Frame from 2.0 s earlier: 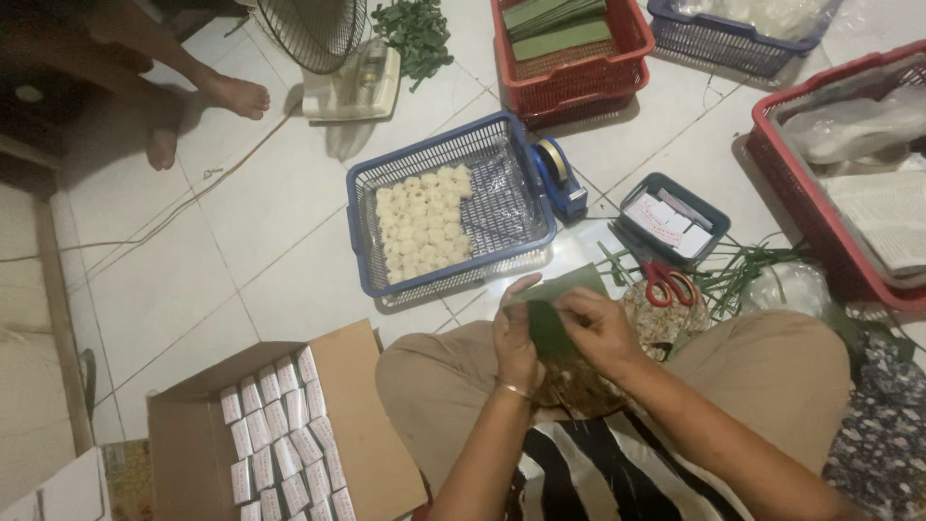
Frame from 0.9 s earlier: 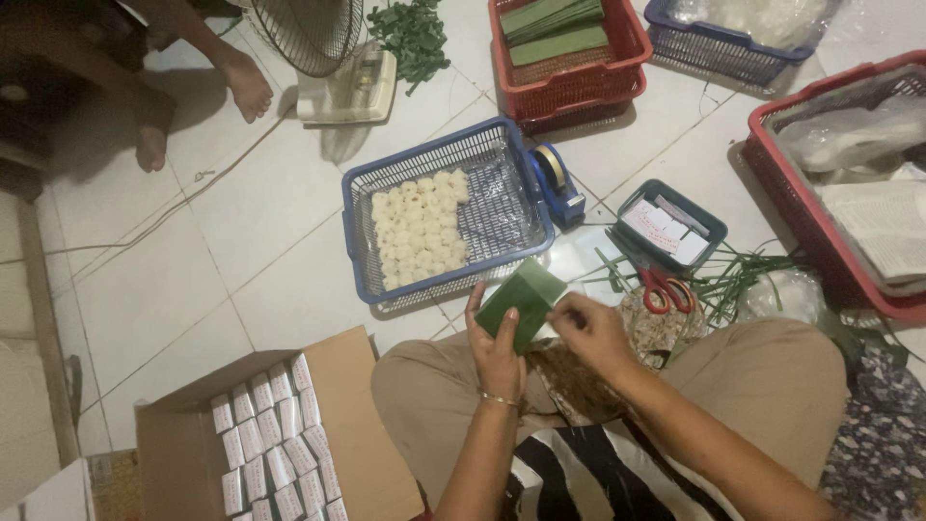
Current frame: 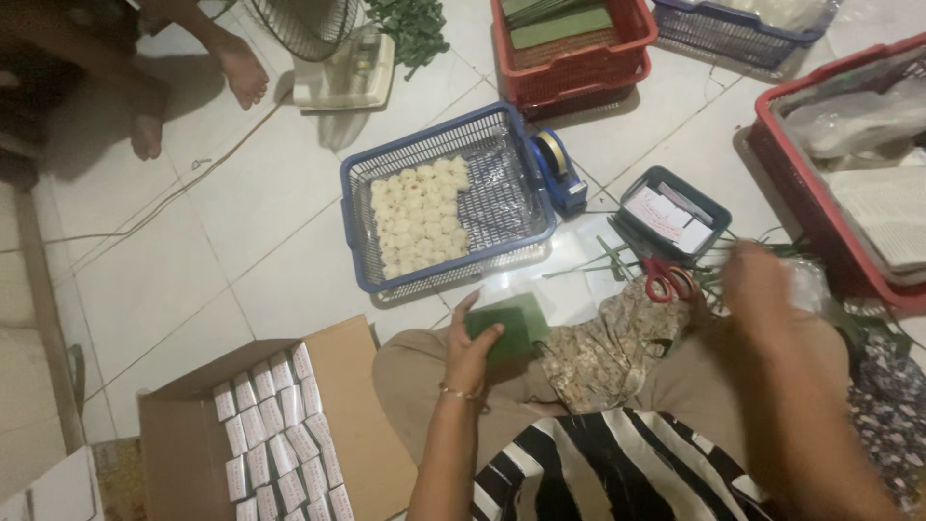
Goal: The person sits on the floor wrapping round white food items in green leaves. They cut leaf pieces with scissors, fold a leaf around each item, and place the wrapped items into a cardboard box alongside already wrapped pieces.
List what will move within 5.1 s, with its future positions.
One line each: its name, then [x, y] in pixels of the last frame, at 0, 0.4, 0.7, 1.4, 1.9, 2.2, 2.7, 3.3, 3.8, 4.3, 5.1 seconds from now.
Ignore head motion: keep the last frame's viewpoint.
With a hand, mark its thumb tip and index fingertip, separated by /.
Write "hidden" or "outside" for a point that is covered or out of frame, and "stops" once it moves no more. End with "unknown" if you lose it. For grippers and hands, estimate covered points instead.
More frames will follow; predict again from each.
green leaf-wrapped parcel: [505, 327] [548, 289] [549, 300] [555, 289] [558, 291] [561, 296] [532, 285] [530, 287] [524, 322] [539, 290] [514, 306]
clear plastic wrapping sheet: hidden hidden hidden [526, 283] [523, 273] [513, 283] [523, 290] [530, 287] [527, 325] [540, 292] [514, 306]
white paper label with red print: hidden hidden hidden hidden hidden hidden hidden hidden hidden [655, 205] [561, 326]
left hand: [501, 329]/[481, 292] [544, 292]/[528, 279] [539, 314]/[529, 282] [504, 259]/[503, 263] [497, 247]/[483, 255] [475, 259]/[472, 256] [488, 288]/[488, 285] [531, 281]/[516, 255] [527, 311]/[517, 295] [542, 281]/[533, 264] [519, 300]/[500, 274]
right hand: [730, 254]/[728, 259] [605, 310]/[601, 290] [547, 329]/[550, 295] [559, 289]/[564, 273] [559, 292]/[567, 281] [559, 293]/[563, 274] [547, 285]/[548, 264] [553, 283]/[546, 278] [616, 241]/[610, 244] [656, 227]/[667, 223] [567, 316]/[558, 312]

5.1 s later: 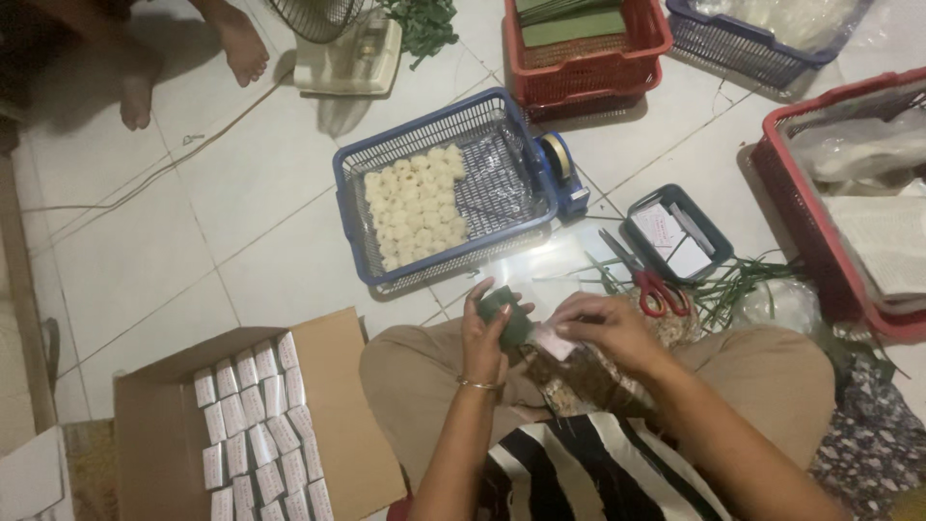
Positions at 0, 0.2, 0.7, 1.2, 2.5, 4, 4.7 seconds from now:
green leaf-wrapped parcel: [505, 316] [496, 329] [484, 327] [474, 323] [525, 252] [509, 358] outside
clear plastic wrapping sheet: [505, 316] [498, 327] [487, 324] [477, 321] [526, 260] hidden hidden
white paper label with red print: [551, 340] [526, 305] [493, 327] [483, 326] hidden [508, 356] outside
left hand: [511, 310]/[493, 282] [503, 322]/[478, 285] [494, 320]/[471, 288] [489, 310]/[469, 297] [506, 254]/[508, 253] [510, 371]/[500, 338] [240, 518]/outside
right hand: [559, 330]/[549, 326] [545, 306]/[539, 286] [510, 325]/[510, 315] [522, 322]/[516, 306] [577, 181]/[574, 179] [531, 364]/[519, 340] [484, 364]/[480, 317]

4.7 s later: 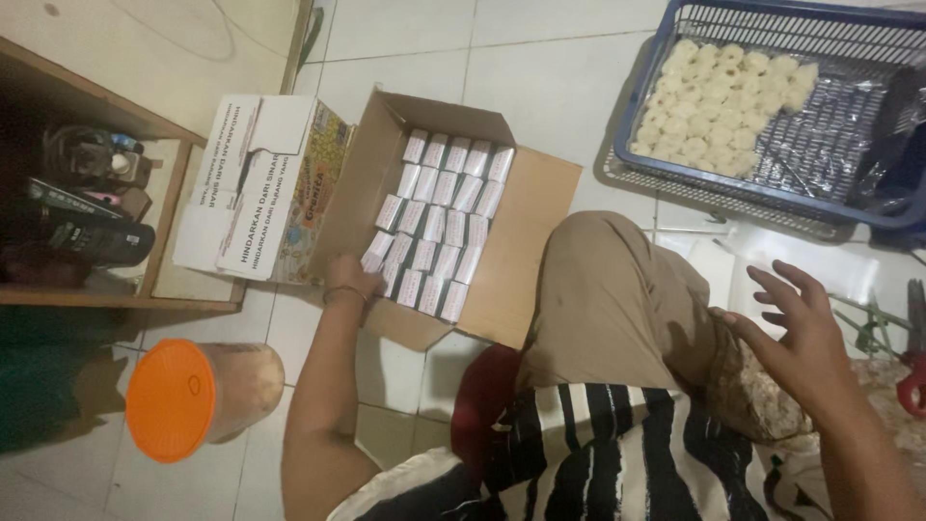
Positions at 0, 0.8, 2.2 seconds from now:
left hand: [388, 270]/[362, 270] [381, 274]/[371, 270] [440, 203]/[392, 190]
right hand: [722, 319]/[752, 272] [693, 308]/[710, 272] [660, 287]/[667, 248]

